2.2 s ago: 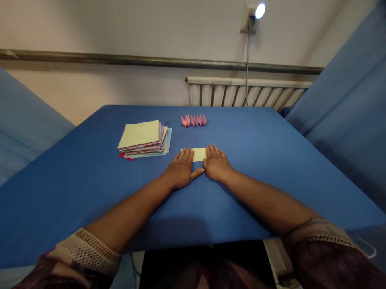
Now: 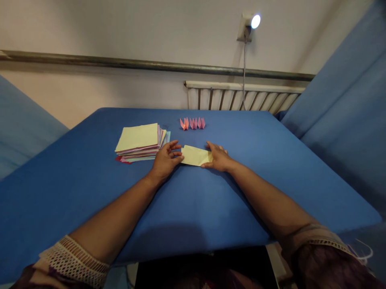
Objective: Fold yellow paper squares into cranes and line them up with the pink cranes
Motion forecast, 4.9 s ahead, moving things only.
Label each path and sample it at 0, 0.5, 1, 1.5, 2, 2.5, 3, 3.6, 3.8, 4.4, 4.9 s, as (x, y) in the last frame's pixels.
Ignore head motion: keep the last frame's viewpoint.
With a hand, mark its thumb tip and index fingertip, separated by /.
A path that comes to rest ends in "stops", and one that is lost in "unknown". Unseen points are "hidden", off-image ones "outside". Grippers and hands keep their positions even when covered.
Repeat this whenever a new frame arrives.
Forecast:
folded yellow paper: (195, 156) (195, 149) (191, 147) (194, 150) (195, 158) (195, 159) (194, 157) (195, 162) (194, 166) stops
left hand: (185, 157)/(179, 142) (188, 155)/(185, 150) (182, 150)/(178, 152) (187, 154)/(183, 155) (196, 163)/(190, 162) (196, 163)/(193, 155) (195, 161)/(185, 161) (193, 157)/(189, 160) (193, 161)/(190, 163) (197, 170)/(197, 156) (202, 189)/(191, 164)
right hand: (201, 167)/(205, 143) (203, 152)/(207, 146) (204, 150)/(206, 152) (202, 153)/(203, 152) (195, 166)/(196, 161) (195, 164)/(192, 159) (195, 168)/(193, 159) (195, 159)/(200, 164) (197, 164)/(203, 170) (195, 187)/(193, 168) (196, 187)/(197, 168)

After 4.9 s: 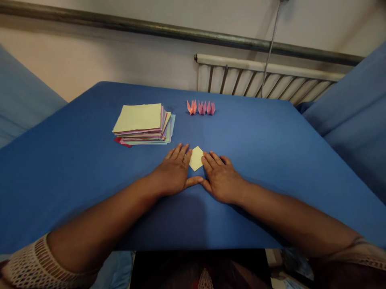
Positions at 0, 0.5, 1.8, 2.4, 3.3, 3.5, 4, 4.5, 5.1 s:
left hand: (205, 182)/(195, 153) (193, 163)/(191, 159) (193, 174)/(197, 163) (196, 167)/(199, 162) (195, 165)/(196, 163) (194, 168)/(196, 166) (196, 162)/(191, 165) (196, 164)/(190, 164) (193, 163)/(189, 165)
right hand: (199, 179)/(201, 159) (200, 180)/(201, 159) (204, 172)/(205, 165) (205, 170)/(205, 166) (208, 169)/(207, 168) (208, 170)/(208, 170) (209, 166)/(210, 169) (215, 167)/(216, 170) (209, 179)/(202, 170)

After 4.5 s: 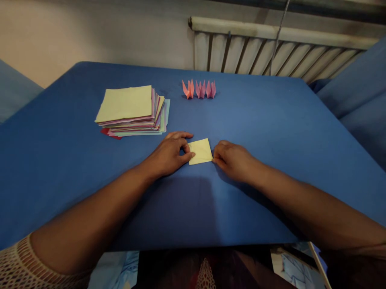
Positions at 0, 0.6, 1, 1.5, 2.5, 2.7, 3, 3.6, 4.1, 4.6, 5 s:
folded yellow paper: (200, 151) (199, 152) (199, 152) (199, 152) (207, 156) (208, 157) (210, 157) (212, 151) stops
left hand: (194, 155)/(188, 155) (191, 155)/(186, 156) (195, 153)/(190, 145) (197, 153)/(189, 139) (209, 156)/(210, 133) (208, 155)/(205, 127) (208, 155)/(205, 130) (203, 151)/(205, 152) (203, 161)/(207, 154) (204, 155)/(204, 155) (203, 153)/(201, 154)
right hand: (216, 158)/(217, 161) (210, 171)/(202, 162) (212, 170)/(203, 162) (213, 169)/(206, 164) (208, 151)/(213, 137) (208, 149)/(215, 148) (210, 147)/(215, 149) (218, 147)/(217, 140) (219, 164)/(215, 152) (218, 156)/(219, 157) (217, 155)/(222, 158)

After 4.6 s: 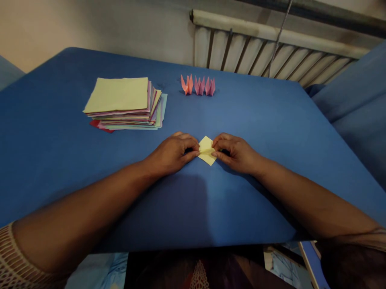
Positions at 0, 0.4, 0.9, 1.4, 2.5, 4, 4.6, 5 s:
folded yellow paper: (207, 150) (207, 150) (208, 150) (207, 151) (208, 149) (213, 154) (213, 158) (209, 150)
left hand: (199, 154)/(200, 153) (199, 151)/(197, 152) (198, 150)/(195, 151) (191, 150)/(189, 152) (210, 169)/(213, 157) (211, 167)/(211, 160) (206, 166)/(210, 160) (203, 163)/(208, 157)
right hand: (214, 155)/(215, 156) (213, 153)/(218, 157) (216, 153)/(213, 148) (214, 155)/(211, 157) (218, 153)/(211, 152) (211, 143)/(211, 145) (216, 151)/(218, 152) (213, 144)/(216, 144)

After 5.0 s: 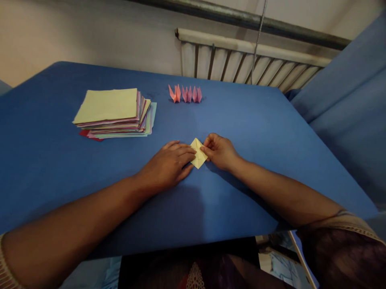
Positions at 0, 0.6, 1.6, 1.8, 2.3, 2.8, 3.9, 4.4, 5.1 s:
left hand: (192, 167)/(197, 160) (198, 167)/(200, 162) (195, 160)/(196, 161) (195, 157)/(193, 159) (193, 157)/(200, 154) (197, 169)/(204, 156) (197, 170)/(202, 156) (196, 170)/(202, 159) (191, 166)/(199, 160)
right hand: (201, 148)/(204, 148) (205, 166)/(202, 161) (205, 160)/(205, 161) (207, 157)/(208, 160) (207, 160)/(203, 160) (210, 164)/(204, 160) (214, 165)/(208, 161) (212, 161)/(210, 163) (196, 150)/(202, 144)

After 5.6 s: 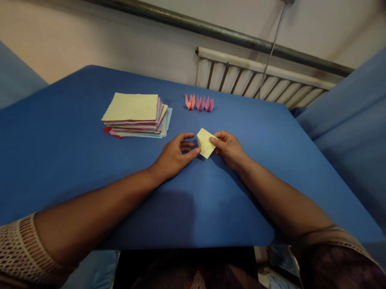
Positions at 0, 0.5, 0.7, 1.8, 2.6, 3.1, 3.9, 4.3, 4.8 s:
folded yellow paper: (206, 143) (199, 144) (200, 146) (199, 149) (195, 141) stops
left hand: (201, 151)/(197, 138) (197, 144)/(197, 143) (199, 148)/(197, 145) (200, 153)/(200, 138) (195, 144)/(192, 136) stops
right hand: (208, 139)/(213, 141) (204, 142)/(208, 140) (202, 146)/(206, 140) (205, 137)/(207, 148) (202, 146)/(200, 143) stops

